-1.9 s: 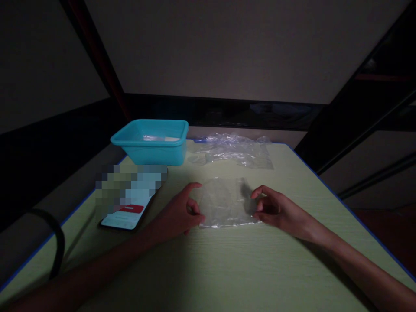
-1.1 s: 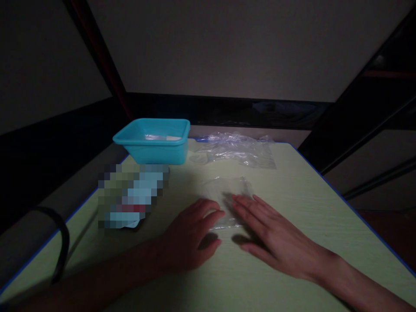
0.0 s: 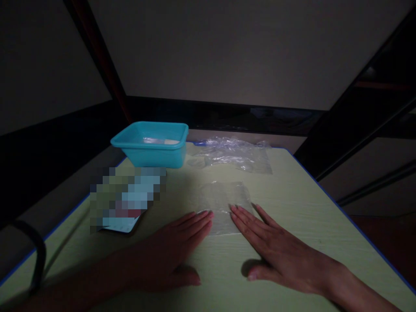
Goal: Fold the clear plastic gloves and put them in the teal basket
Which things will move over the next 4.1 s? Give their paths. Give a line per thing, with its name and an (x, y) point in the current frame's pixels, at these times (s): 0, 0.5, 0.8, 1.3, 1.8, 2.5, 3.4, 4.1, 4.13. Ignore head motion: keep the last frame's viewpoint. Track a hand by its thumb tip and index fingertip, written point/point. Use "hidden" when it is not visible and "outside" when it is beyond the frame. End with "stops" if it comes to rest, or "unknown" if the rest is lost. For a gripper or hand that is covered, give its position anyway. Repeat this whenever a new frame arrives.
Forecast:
clear plastic glove: (222, 207) (223, 209) (222, 208) (222, 207) (223, 207) (224, 206) (255, 289) (226, 261) (227, 261)
left hand: (199, 284)/(217, 225) (194, 241)/(200, 242) (190, 239)/(190, 249) (187, 205)/(188, 200) (201, 241)/(209, 233) (204, 235)/(207, 232) unknown
right hand: (246, 281)/(230, 215) (252, 237)/(240, 228) (253, 234)/(240, 229) (253, 234)/(241, 231) (255, 230)/(239, 225) (251, 224)/(241, 223) (297, 265)/(295, 275) (244, 222)/(250, 225) (244, 221)/(250, 225)

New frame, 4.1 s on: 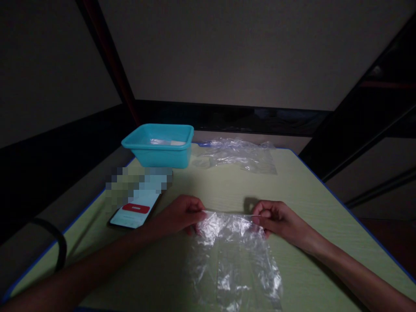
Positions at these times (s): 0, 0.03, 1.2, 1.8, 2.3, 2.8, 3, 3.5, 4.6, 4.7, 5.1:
clear plastic glove: (233, 258) (234, 258) (231, 242) (232, 242) (232, 242) (231, 239) (231, 239) (230, 238) (209, 238) (206, 237) (202, 243)
left hand: (210, 218)/(202, 220) (210, 217)/(202, 219) (208, 225)/(220, 209) (217, 249)/(228, 215) (217, 250)/(229, 215) (215, 248)/(223, 210) (215, 248)/(223, 210) (194, 203)/(199, 184) (202, 207)/(209, 190) (203, 209)/(212, 191) (209, 218)/(220, 197)
right hand: (250, 220)/(256, 224) (249, 220)/(256, 223) (256, 206)/(255, 210) (253, 209)/(249, 208) (252, 204)/(251, 207) (252, 254)/(235, 208) (252, 255)/(237, 207) (252, 254)/(237, 206) (261, 287)/(238, 243) (260, 301)/(237, 252) outside/(229, 265)

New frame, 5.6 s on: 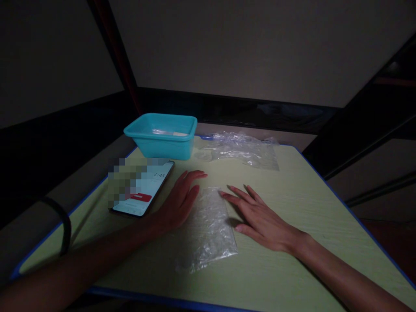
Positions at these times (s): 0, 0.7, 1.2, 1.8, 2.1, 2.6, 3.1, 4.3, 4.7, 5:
clear plastic glove: (205, 227) (222, 213) (224, 216) (228, 213) (228, 214) (229, 213) (229, 212) (230, 207) stops
left hand: (197, 185)/(205, 177) (196, 186)/(203, 179) (201, 195)/(211, 186) (204, 202)/(213, 184) (204, 202)/(213, 185) (205, 204)/(214, 186) (207, 206)/(214, 184) (208, 215)/(219, 206) (213, 237)/(220, 225) (213, 228)/(219, 221)
right hand: (232, 233)/(221, 196) (253, 215)/(242, 193) (248, 213)/(239, 190) (246, 215)/(241, 190) (245, 217)/(240, 190) (245, 217)/(240, 190) (244, 215)/(240, 183) (245, 214)/(242, 186) (246, 214)/(241, 187) (256, 235)/(251, 229)

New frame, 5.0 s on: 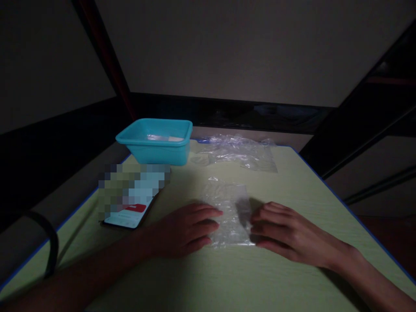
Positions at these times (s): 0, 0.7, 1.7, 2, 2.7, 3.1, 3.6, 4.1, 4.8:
clear plastic glove: (228, 214) (227, 214) (227, 211) (227, 210) (227, 208) (226, 209) (223, 211) (226, 222) (229, 230)
left hand: (211, 238)/(217, 230) (212, 243)/(216, 247) (214, 248)/(220, 243) (218, 249)/(220, 240) (213, 234)/(213, 237) (211, 233)/(213, 238) (213, 234)/(217, 240) (211, 256)/(224, 242) (208, 265)/(223, 241)
right hand: (256, 243)/(251, 237) (257, 243)/(263, 254) (259, 240)/(263, 253) (263, 238)/(259, 246) (264, 231)/(258, 236) (257, 242)/(253, 235) (253, 231)/(235, 217) (253, 239)/(235, 227) (259, 251)/(238, 238)

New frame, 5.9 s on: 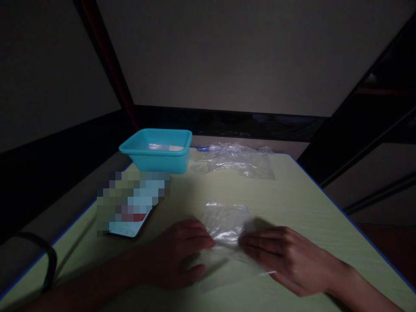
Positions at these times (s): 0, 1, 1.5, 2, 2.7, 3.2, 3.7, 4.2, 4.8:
clear plastic glove: (229, 243) (231, 224) (230, 224) (225, 223) (229, 230) (227, 231) (230, 228) (228, 223) (221, 216)
left hand: (205, 266)/(217, 250) (208, 231)/(208, 203) (208, 229)/(204, 201) (202, 223)/(199, 201) (220, 266)/(232, 224) (217, 276)/(226, 227) (217, 274)/(234, 275) (207, 245)/(218, 247) (209, 251)/(225, 238)
right hand: (261, 264)/(237, 252) (247, 220)/(251, 226) (251, 214)/(246, 202) (237, 246)/(231, 210) (232, 258)/(225, 215) (232, 260)/(224, 216) (257, 210)/(243, 197) (261, 205)/(250, 202) (244, 241)/(241, 244)

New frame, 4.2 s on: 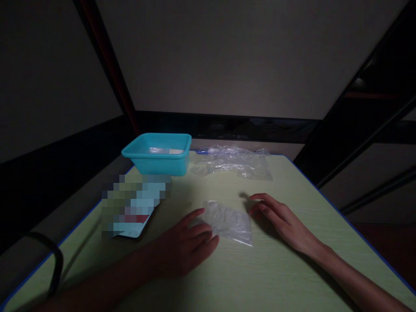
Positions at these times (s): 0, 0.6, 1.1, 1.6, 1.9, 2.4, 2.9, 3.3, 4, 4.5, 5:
clear plastic glove: (228, 222) (221, 215) (220, 213) (219, 212) (218, 212) (217, 211) (218, 211) (220, 214) stops
left hand: (208, 243)/(219, 245) (210, 249)/(225, 236) (216, 272)/(231, 247) (218, 277)/(232, 244) (218, 276)/(232, 242) (217, 277)/(232, 241) (220, 278)/(235, 238) (219, 261)/(224, 222) (206, 220)/(203, 197) (208, 238)/(218, 227) (217, 251)/(219, 253)
right hand: (259, 204)/(248, 201) (243, 238)/(240, 242) (243, 234)/(241, 237) (241, 234)/(243, 240) (241, 232)/(244, 239) (240, 233)/(244, 239) (245, 234)/(242, 238) (245, 233)/(238, 239) (245, 234)/(237, 238) (243, 234)/(243, 239) (241, 234)/(246, 243)

